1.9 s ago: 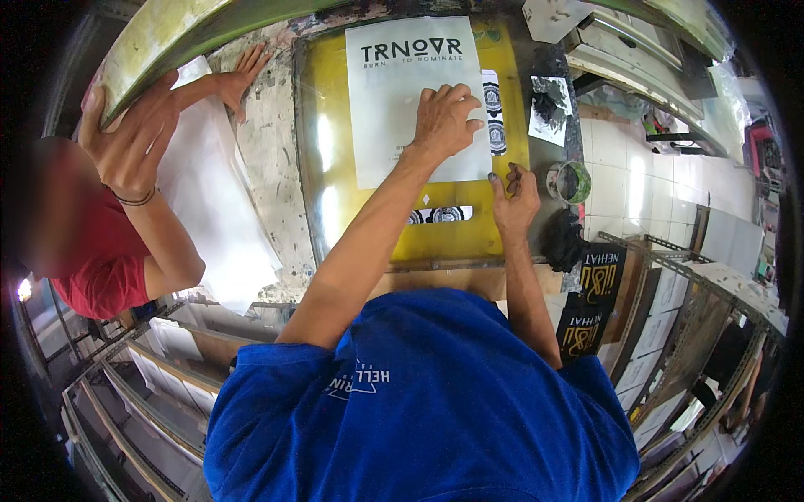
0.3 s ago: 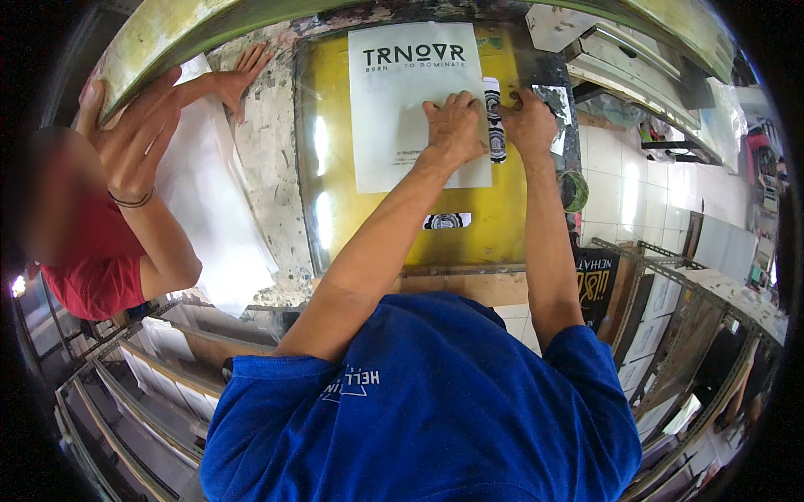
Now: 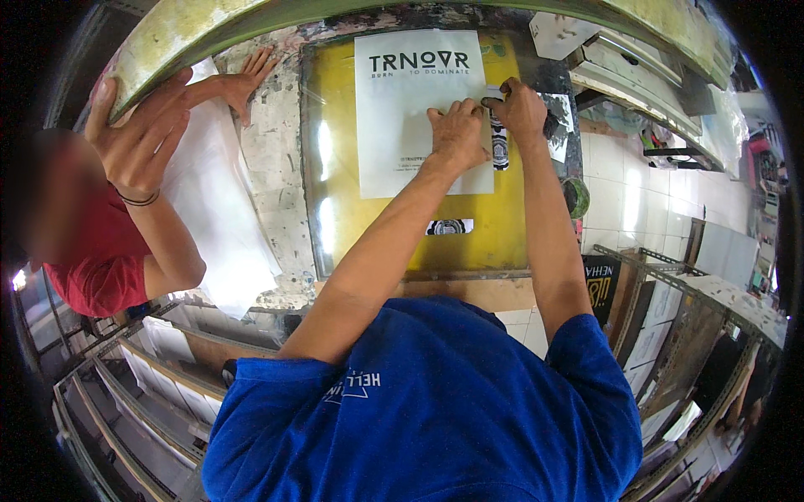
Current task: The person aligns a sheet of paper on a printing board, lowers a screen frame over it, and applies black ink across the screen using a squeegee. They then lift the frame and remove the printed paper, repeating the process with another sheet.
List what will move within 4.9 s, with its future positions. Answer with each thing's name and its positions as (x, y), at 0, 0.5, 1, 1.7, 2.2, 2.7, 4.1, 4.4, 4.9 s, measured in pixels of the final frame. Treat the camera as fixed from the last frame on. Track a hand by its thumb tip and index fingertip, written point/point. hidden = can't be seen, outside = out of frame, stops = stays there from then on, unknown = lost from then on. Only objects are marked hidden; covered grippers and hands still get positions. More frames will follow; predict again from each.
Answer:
right hand: (491, 103)/(505, 87) (492, 80)/(500, 66) (499, 89)/(498, 82) (501, 91)/(501, 79) (498, 91)/(499, 80) (491, 89)/(504, 71) (495, 105)/(515, 88) (499, 135)/(521, 117) (505, 161)/(519, 144)

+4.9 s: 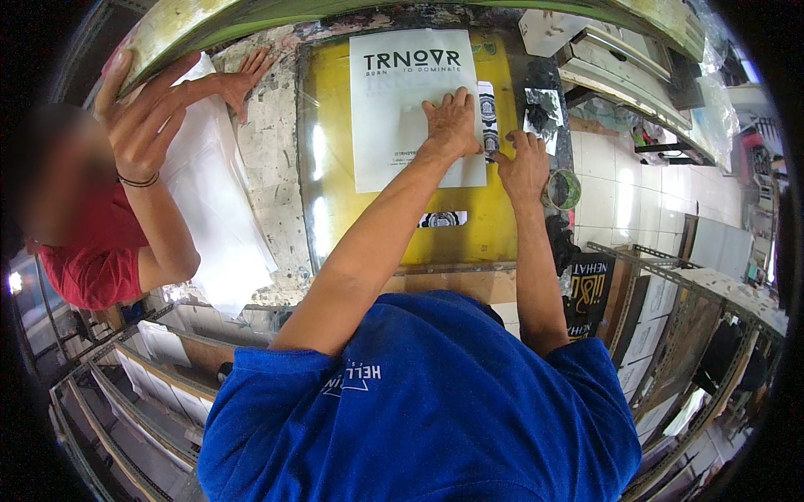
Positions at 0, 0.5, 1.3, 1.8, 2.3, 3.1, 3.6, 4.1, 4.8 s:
left hand: (478, 155)/(468, 103) (479, 141)/(470, 102) (380, 216)/(371, 189) stops
right hand: (497, 155)/(511, 139) (482, 192)/(483, 177) (481, 199)/(480, 179) stops

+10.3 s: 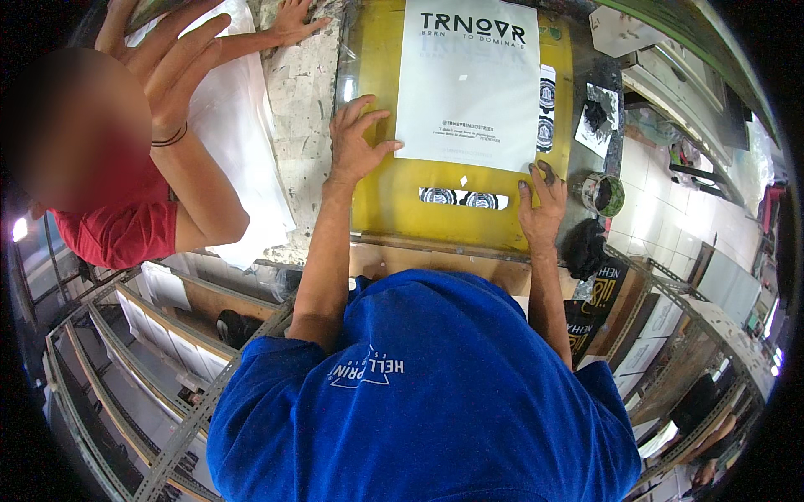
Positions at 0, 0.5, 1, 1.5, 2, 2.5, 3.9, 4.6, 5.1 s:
black-and-white patterned sticker strip: (546, 110) (546, 110) (546, 110) (546, 110) (546, 110) (546, 110) (546, 110) (544, 113) (592, 113)
left hand: (394, 146)/(387, 116) (397, 146)/(386, 117) (397, 147)/(386, 117) (396, 147)/(387, 116) (398, 148)/(386, 117) (396, 147)/(385, 115) (524, 122)/(527, 90) (525, 124)/(529, 84) (525, 125)/(528, 79)

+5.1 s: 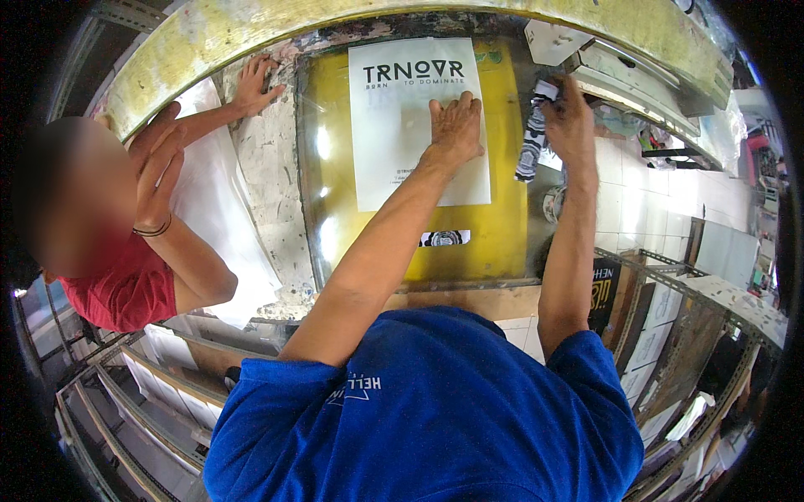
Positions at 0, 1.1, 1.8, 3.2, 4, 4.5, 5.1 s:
black-and-white patterned sticker strip: (535, 131) (504, 122) (494, 126) stops
left hand: (478, 155)/(474, 109) (478, 157)/(473, 107) (478, 157)/(474, 106) (478, 157)/(474, 105) (477, 155)/(473, 109) (477, 152)/(473, 114) (351, 197)/(344, 181)
right hand: (546, 104)/(553, 76) (507, 107)/(515, 92) (496, 114)/(511, 103) (490, 116)/(511, 99) (493, 140)/(524, 122) (495, 176)/(517, 162) (489, 190)/(516, 170)

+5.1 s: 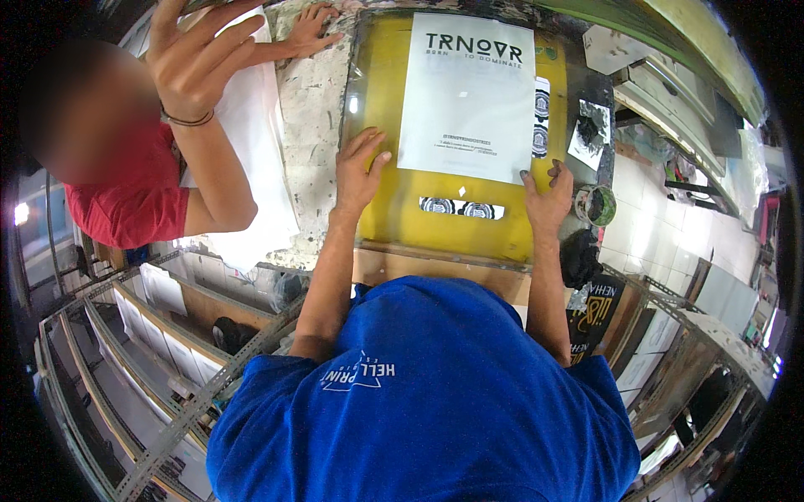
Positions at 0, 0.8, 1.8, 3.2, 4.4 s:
white sheet printed with TRNOVR: (469, 97) (469, 107) (469, 118) stops
left hand: (390, 153)/(386, 136) (401, 175)/(399, 156) (403, 186)/(401, 162) (400, 183)/(398, 162) (489, 113)/(486, 92)
right hand: (525, 175)/(554, 162) (524, 189)/(554, 169) (524, 202)/(552, 180) (524, 203)/(550, 182) (520, 172)/(538, 153)

